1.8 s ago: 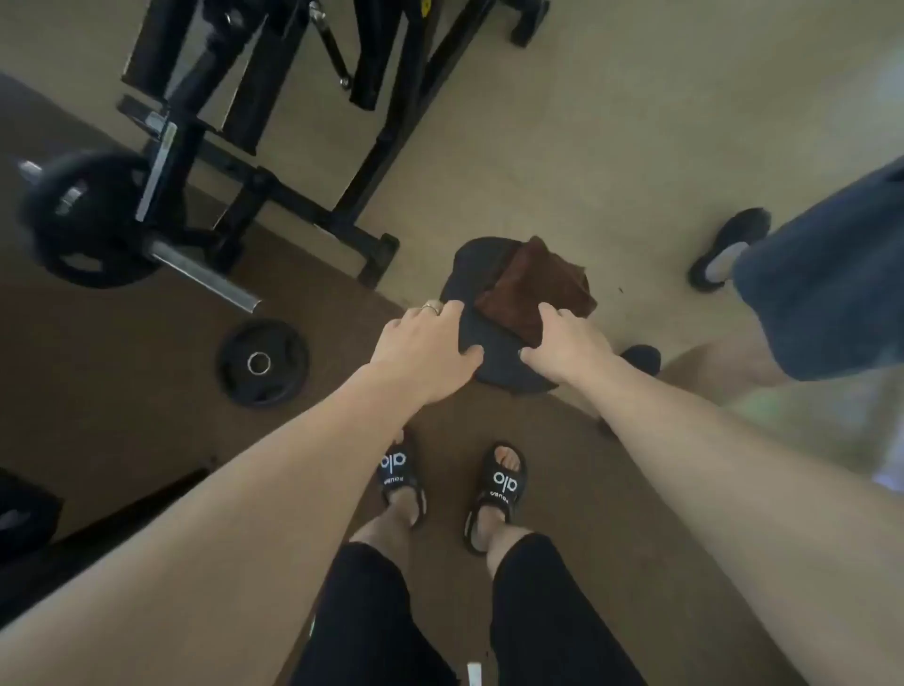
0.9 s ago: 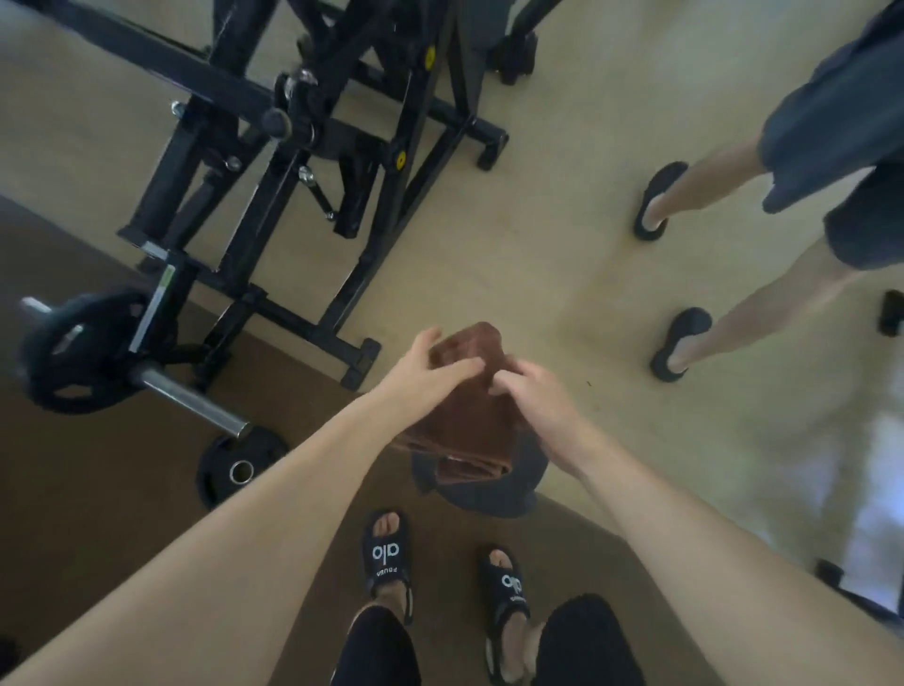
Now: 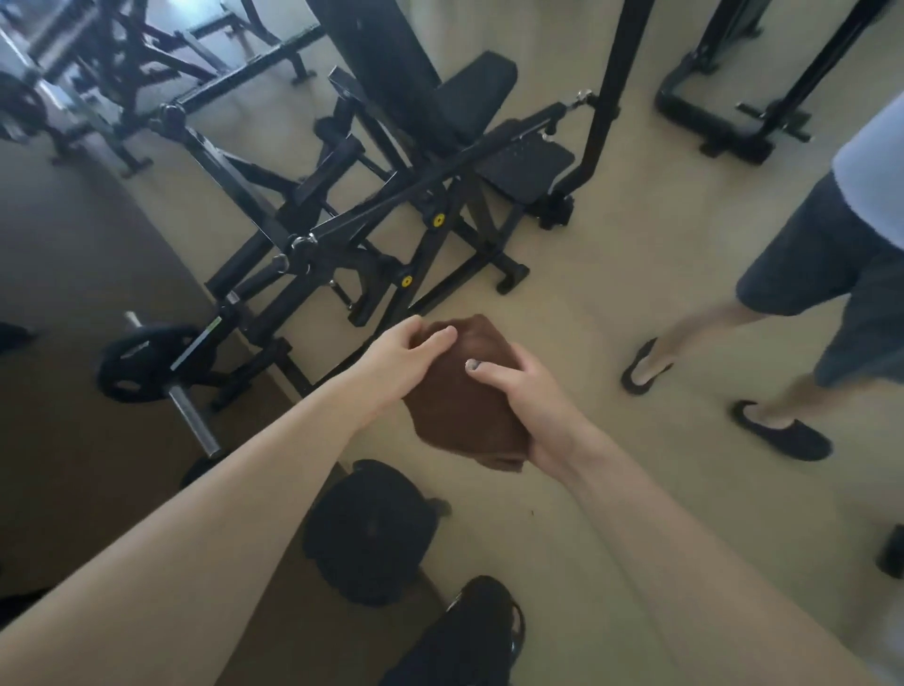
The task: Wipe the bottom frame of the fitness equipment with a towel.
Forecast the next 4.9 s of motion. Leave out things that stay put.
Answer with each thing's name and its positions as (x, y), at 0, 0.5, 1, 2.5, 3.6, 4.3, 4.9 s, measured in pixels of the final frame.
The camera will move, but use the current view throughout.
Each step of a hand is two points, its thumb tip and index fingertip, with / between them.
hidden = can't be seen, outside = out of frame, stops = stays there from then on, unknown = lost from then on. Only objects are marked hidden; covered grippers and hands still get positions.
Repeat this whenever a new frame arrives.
brown towel: (466, 396) (461, 218) (362, 140) (387, 195) (378, 202) (466, 155) (526, 114)
left hand: (452, 322)/(446, 343) (404, 204)/(398, 213) (319, 195)/(302, 193) (283, 221)/(299, 245) (319, 204)/(319, 216) (399, 164)/(408, 181) (399, 165)/(409, 180)
right hand: (470, 361)/(467, 346) (460, 188)/(450, 167) (375, 149)/(362, 120) (369, 224)/(358, 212) (364, 222)/(350, 209) (445, 179)/(428, 168) (498, 142)/(496, 138)

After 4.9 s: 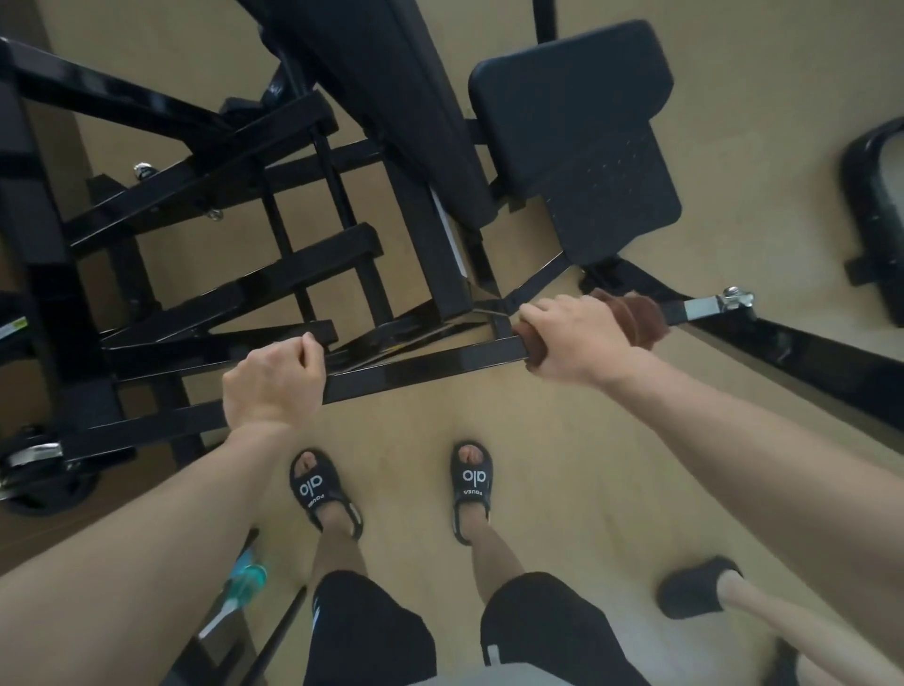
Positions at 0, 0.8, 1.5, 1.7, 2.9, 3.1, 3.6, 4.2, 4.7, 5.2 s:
brown towel: (600, 325) (673, 312) (657, 313) (648, 313) (575, 340) (533, 340) (498, 346) (523, 340) (583, 331) (549, 435)
left hand: (304, 333)/(311, 377) (496, 302)/(482, 343) (487, 292)/(482, 341) (484, 292)/(478, 343) (481, 290)/(473, 335) (409, 318)/(395, 334) (383, 324)/(372, 370) (381, 327)/(367, 367) (382, 326)/(368, 369) (512, 301)/(481, 301)
right hand: (520, 351)/(524, 328) (606, 339)/(618, 307) (590, 341)/(591, 307) (607, 356)/(588, 299) (497, 361)/(489, 323) (481, 364)/(472, 327) (438, 368)/(433, 339) (457, 364)/(455, 331) (505, 352)/(510, 325) (540, 417)/(533, 392)

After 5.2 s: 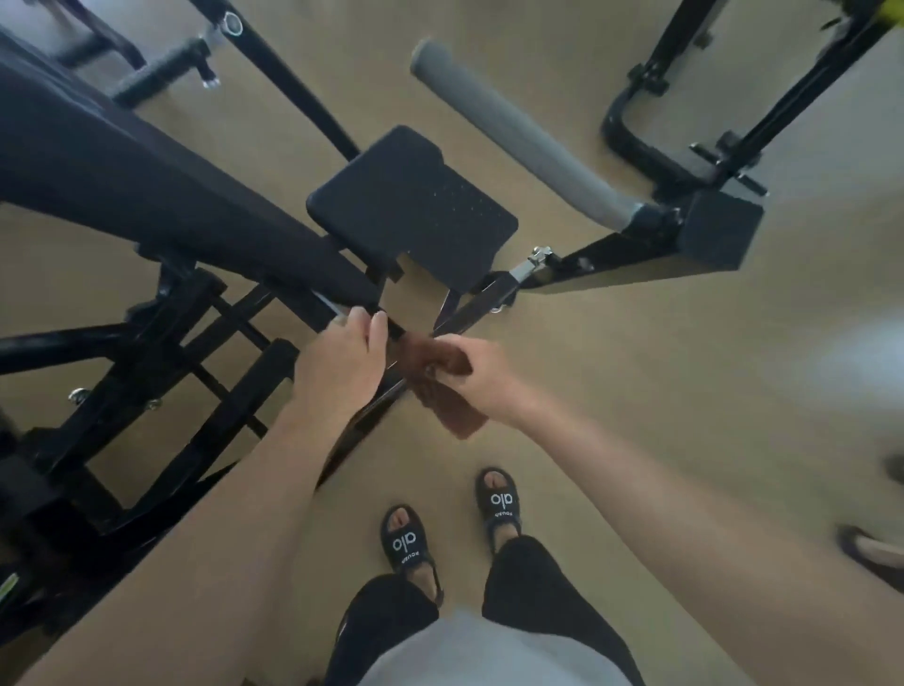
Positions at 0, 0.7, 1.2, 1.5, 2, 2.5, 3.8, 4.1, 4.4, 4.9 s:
brown towel: (441, 382) (836, 231) (762, 242) (756, 238) (626, 260) (687, 234) (646, 251) (685, 260) (667, 259) (720, 269)
left hand: (372, 315)/(361, 328) (813, 88)/(770, 130) (733, 112)/(714, 131) (730, 116)/(710, 136) (716, 124)/(698, 147) (692, 140)/(679, 156) (684, 152)/(676, 169) (691, 146)/(681, 167) (698, 141)/(683, 168) (700, 142)/(689, 162)
right hand: (430, 375)/(414, 360) (821, 199)/(868, 145) (768, 127)/(682, 177) (720, 169)/(699, 175) (607, 222)/(582, 242) (646, 189)/(638, 211) (613, 210)/(603, 231) (628, 210)/(625, 240) (627, 203)/(613, 241) (651, 204)/(651, 232)

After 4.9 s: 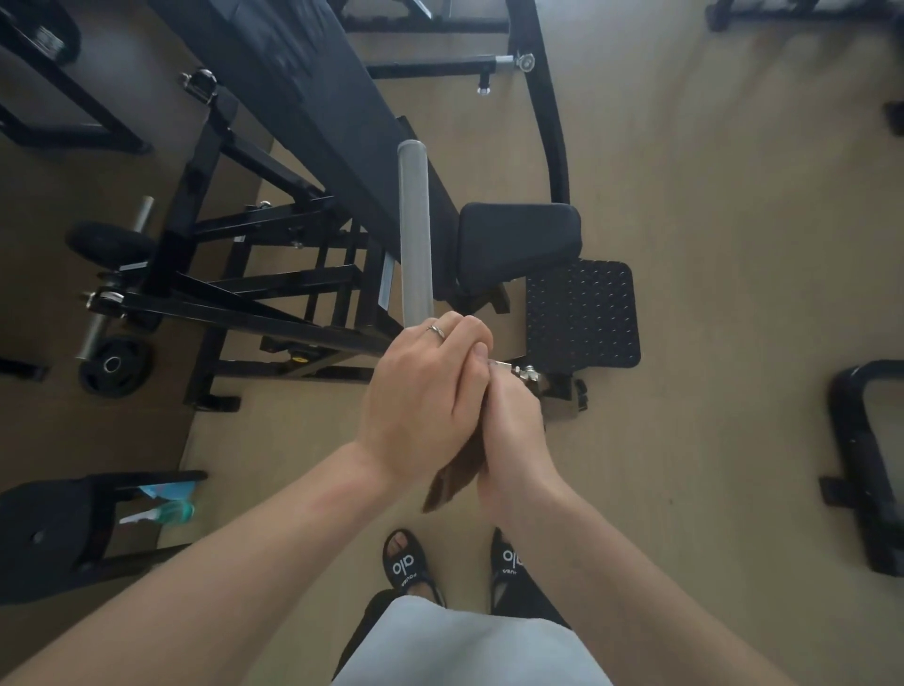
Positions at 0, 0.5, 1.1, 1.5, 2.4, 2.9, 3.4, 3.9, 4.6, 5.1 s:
brown towel: (463, 460) (494, 421) (517, 419) (526, 420) (539, 421) (550, 391) (564, 407) (562, 409) (568, 394) (571, 406)
left hand: (468, 339)/(477, 353) (472, 341)/(476, 355) (488, 350)/(475, 362) (518, 415)/(515, 378) (546, 384)/(533, 384) (565, 407)/(546, 390) (556, 408)/(550, 401) (566, 411)/(558, 399) (563, 411)/(560, 406) (563, 403)/(558, 403)
right hand: (471, 368)/(443, 381) (499, 370)/(481, 381) (535, 375)/(509, 386) (477, 393)/(479, 388) (545, 394)/(535, 387) (564, 396)/(550, 391) (575, 388)/(563, 387) (574, 390)/(560, 384) (577, 377)/(569, 378) (578, 392)/(571, 391)

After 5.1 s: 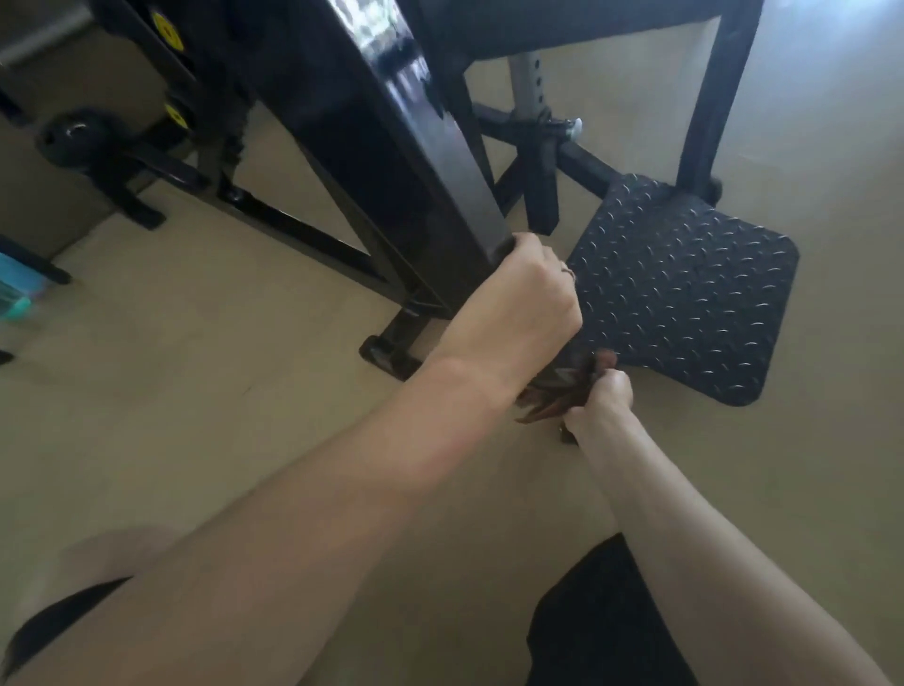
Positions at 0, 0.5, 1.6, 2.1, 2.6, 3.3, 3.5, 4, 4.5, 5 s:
brown towel: (568, 388) hidden (454, 305) (468, 292) (500, 306) (495, 302) (488, 300) stops
left hand: (533, 310)/(517, 293) (458, 401)/(472, 407) (370, 339)/(362, 289) (401, 295)/(368, 245) (406, 296)/(371, 245) (390, 242)/(372, 233) (390, 242)/(372, 237) (392, 244)/(379, 233) (392, 248)/(383, 235) (392, 245)/(386, 237)
right hand: (598, 364)/(583, 355) (531, 357)/(539, 340) (453, 319)/(462, 288) (463, 302)/(470, 284) (478, 305)/(485, 292) (465, 296)/(475, 282) (464, 295)/(474, 279) (479, 297)/(493, 289) (461, 292)/(472, 283) (470, 281)/(473, 287)

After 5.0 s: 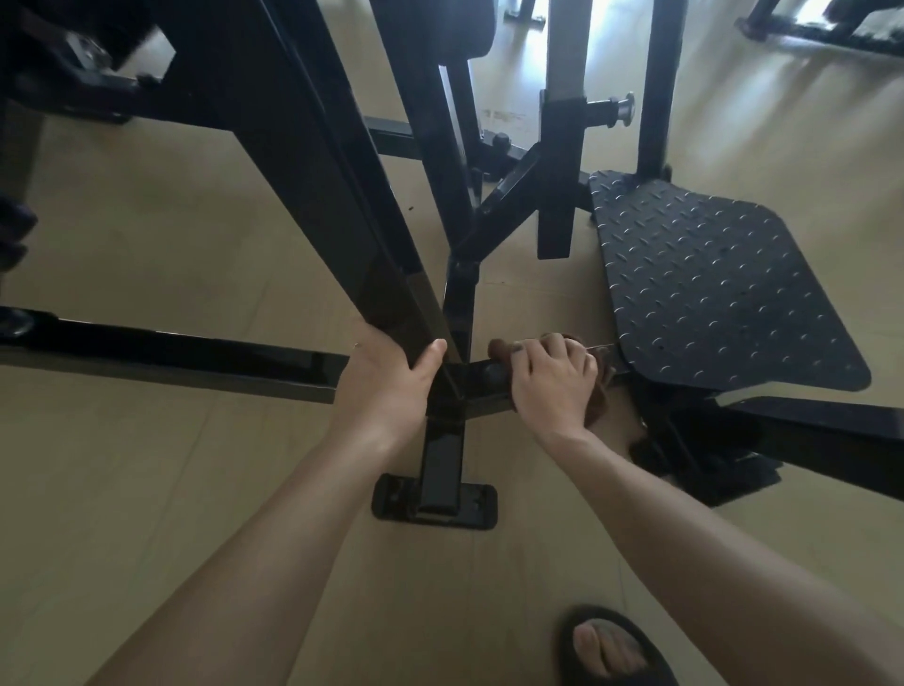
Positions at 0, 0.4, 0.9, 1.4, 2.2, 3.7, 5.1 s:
brown towel: (551, 371) (492, 367) (451, 377) (399, 296) (371, 271) (345, 172) hidden
left hand: (439, 335)/(401, 323) (440, 335)/(417, 322) (372, 260)/(348, 241) (335, 249)/(371, 294) (301, 242)/(341, 270) (194, 111)/(295, 162) unknown
right hand: (527, 347)/(518, 353) (481, 325)/(473, 349) (468, 299)/(452, 326) (433, 253)/(421, 264) (395, 248)/(393, 250) (370, 123)/(344, 92) unknown

